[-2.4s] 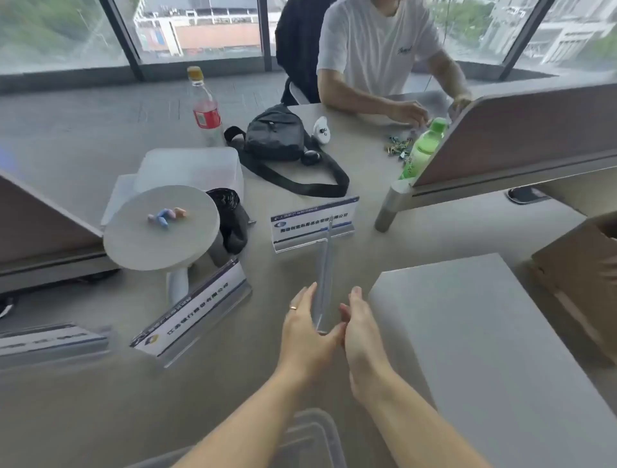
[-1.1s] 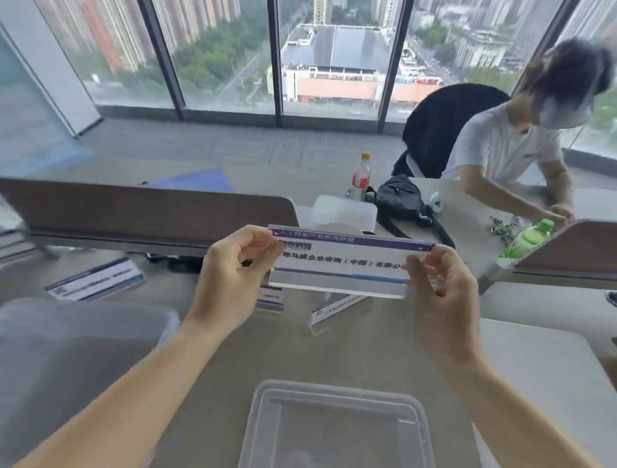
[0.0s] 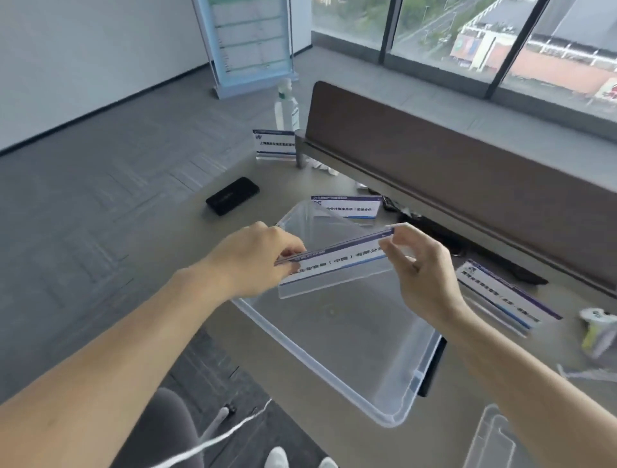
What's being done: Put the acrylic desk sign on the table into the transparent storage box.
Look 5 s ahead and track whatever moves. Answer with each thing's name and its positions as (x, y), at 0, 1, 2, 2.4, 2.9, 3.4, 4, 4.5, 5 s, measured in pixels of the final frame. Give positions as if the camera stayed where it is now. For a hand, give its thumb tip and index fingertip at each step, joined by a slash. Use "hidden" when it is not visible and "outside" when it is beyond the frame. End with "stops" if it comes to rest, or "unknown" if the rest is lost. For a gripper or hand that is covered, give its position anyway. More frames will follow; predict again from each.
acrylic desk sign (毕马威): (337, 262) (293, 256) (297, 247) stops
left hand: (302, 265)/(308, 257) (261, 272)/(267, 268) (306, 212)/(306, 190) outside unknown
right hand: (383, 237)/(387, 245) (291, 247)/(281, 264) (347, 203)/(359, 207) outside unknown

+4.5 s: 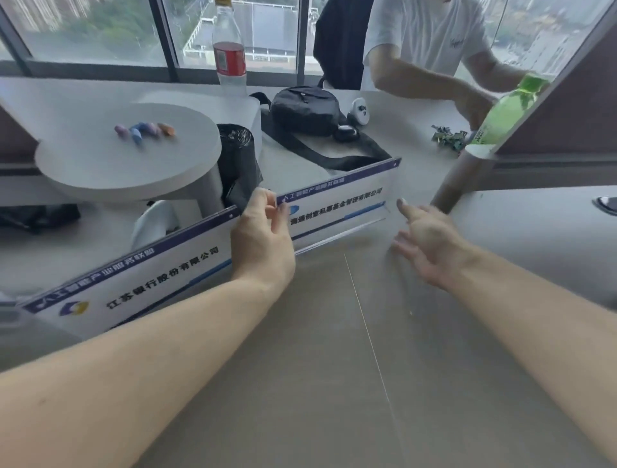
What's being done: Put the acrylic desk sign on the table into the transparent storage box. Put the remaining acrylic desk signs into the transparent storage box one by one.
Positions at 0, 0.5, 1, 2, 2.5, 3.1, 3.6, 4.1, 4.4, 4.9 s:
acrylic desk sign (海通, blue round logo): (335, 207) (373, 234) hidden hidden hidden hidden hidden hidden hidden hidden
left hand: (282, 198)/(285, 207) (323, 176)/(302, 173) unknown
right hand: (396, 197)/(402, 200) (379, 252)/(369, 241) unknown

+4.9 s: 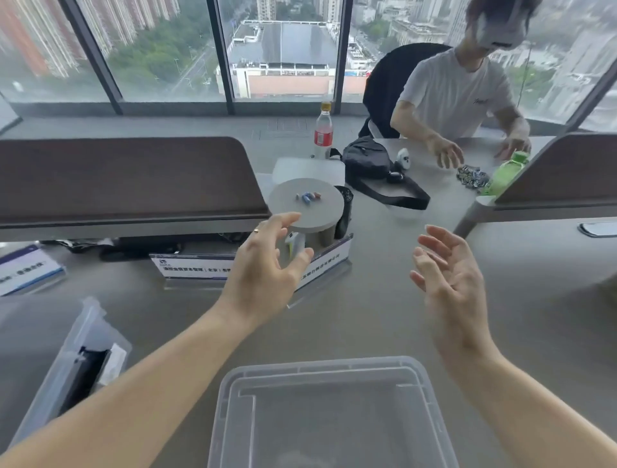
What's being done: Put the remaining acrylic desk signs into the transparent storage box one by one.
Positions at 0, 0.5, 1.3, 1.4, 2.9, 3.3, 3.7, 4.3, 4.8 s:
acrylic desk sign (江苏银行): (318, 268) (326, 261) (325, 253) (319, 247) outside (28, 388) (40, 376) (44, 371) (4, 387)
left hand: (309, 248)/(301, 211) (321, 275)/(315, 249) (282, 251)/(301, 238) (271, 240)/(291, 227) outside outside outside outside outside
right hand: (420, 248)/(425, 226) (361, 283)/(372, 264) (335, 258)/(326, 252) (328, 251)/(320, 243) outside outside outside outside outside

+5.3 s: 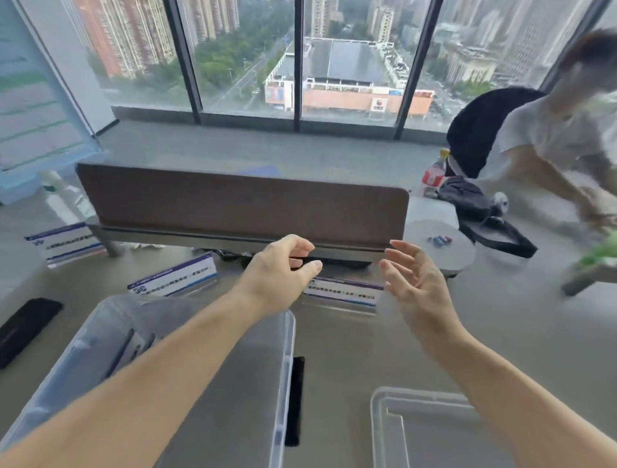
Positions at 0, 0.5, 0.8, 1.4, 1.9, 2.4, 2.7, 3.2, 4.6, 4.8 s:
acrylic desk sign (清控金信): (342, 294) (342, 294) (341, 294) (349, 225) (343, 184) (218, 325) (197, 373) (199, 387) (201, 379) (201, 379)
left hand: (319, 263)/(315, 250) (307, 293)/(296, 276) (309, 283)/(305, 289) (305, 198)/(294, 215) (328, 137)/(344, 116) (181, 320)/(192, 309) (164, 369)/(172, 374) (177, 393)/(170, 405) (117, 239)/(120, 234) (127, 269)/(124, 259)
right hand: (381, 263)/(387, 241) (377, 297)/(389, 282) (380, 296)/(378, 295) (407, 212)/(404, 218) (454, 121)/(451, 113) (241, 335)/(269, 299) (192, 383)/(199, 354) (190, 403)/(182, 394) (177, 239)/(189, 232) (194, 256)/(207, 250)

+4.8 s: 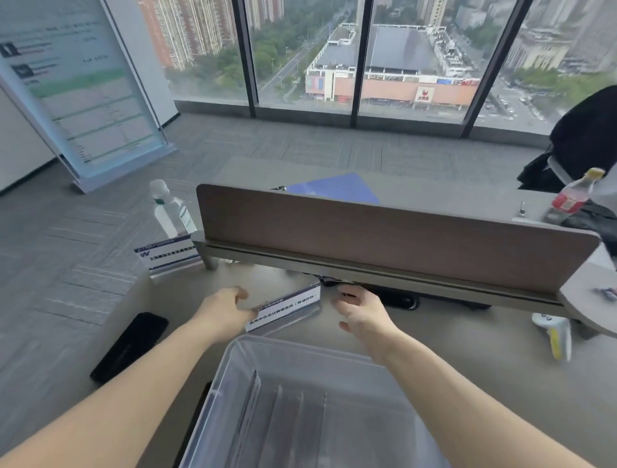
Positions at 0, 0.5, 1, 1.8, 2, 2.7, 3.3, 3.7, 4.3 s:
acrylic desk sign (苏州会计师事务所): (282, 310) (283, 311) (297, 273) (519, 315) (464, 363) outside outside outside hidden
left hand: (258, 310)/(247, 293) (249, 312)/(254, 313) (260, 266)/(261, 262) (580, 283)/(575, 257) (527, 382)/(511, 369) outside outside outside (162, 303)/(162, 290)
right hand: (331, 301)/(336, 290) (314, 301)/(320, 286) (333, 268)/(343, 279) outside (551, 404)/(576, 345) outside outside/(349, 455) outside/(362, 447) (300, 319)/(304, 297)

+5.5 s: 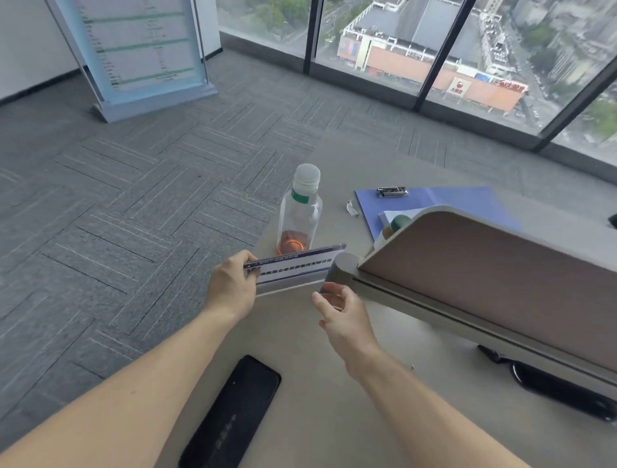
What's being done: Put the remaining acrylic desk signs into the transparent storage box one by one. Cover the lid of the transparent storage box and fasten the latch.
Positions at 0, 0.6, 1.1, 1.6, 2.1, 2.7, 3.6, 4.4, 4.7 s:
acrylic desk sign (上海, W logo): (292, 270) (292, 279) hidden hidden outside outside outside hidden hidden
left hand: (257, 267)/(257, 271) (225, 260)/(226, 265) outside unknown
right hand: (314, 292)/(320, 287) (351, 277)/(348, 267) outside unknown

